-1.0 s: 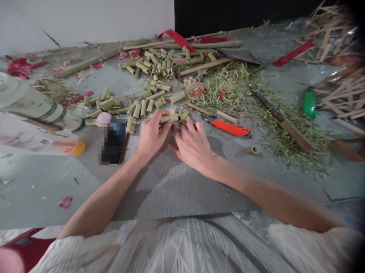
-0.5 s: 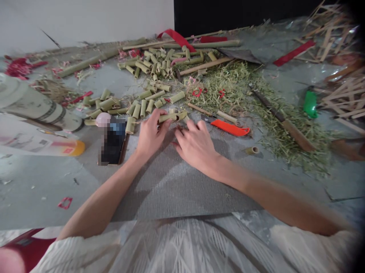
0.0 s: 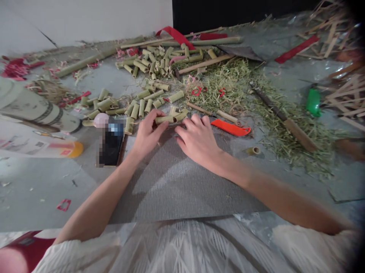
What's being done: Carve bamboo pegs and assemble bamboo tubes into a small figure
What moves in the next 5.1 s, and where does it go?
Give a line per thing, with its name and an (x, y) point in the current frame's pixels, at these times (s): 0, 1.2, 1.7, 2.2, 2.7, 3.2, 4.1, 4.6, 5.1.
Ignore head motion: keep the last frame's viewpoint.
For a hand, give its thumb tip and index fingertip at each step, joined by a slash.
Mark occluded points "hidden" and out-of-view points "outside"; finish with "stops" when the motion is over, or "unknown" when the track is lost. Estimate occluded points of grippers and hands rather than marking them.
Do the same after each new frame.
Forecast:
small thin bamboo peg: hidden hidden hidden hidden (176, 107) (173, 119) (172, 120) (172, 119) (168, 120)
left hand: (168, 122)/(166, 121) (163, 120)/(161, 117) (163, 121)/(162, 120) (163, 120)/(162, 121) (163, 124)/(164, 121) (165, 125)/(167, 120) (161, 124)/(164, 121) stops
right hand: (178, 134)/(180, 136) (167, 138)/(165, 141) (165, 151)/(162, 154) (160, 120)/(164, 125) (172, 114)/(173, 106) (179, 117)/(175, 120) (177, 119)/(176, 122) (178, 119)/(176, 124) (176, 119)/(173, 127)

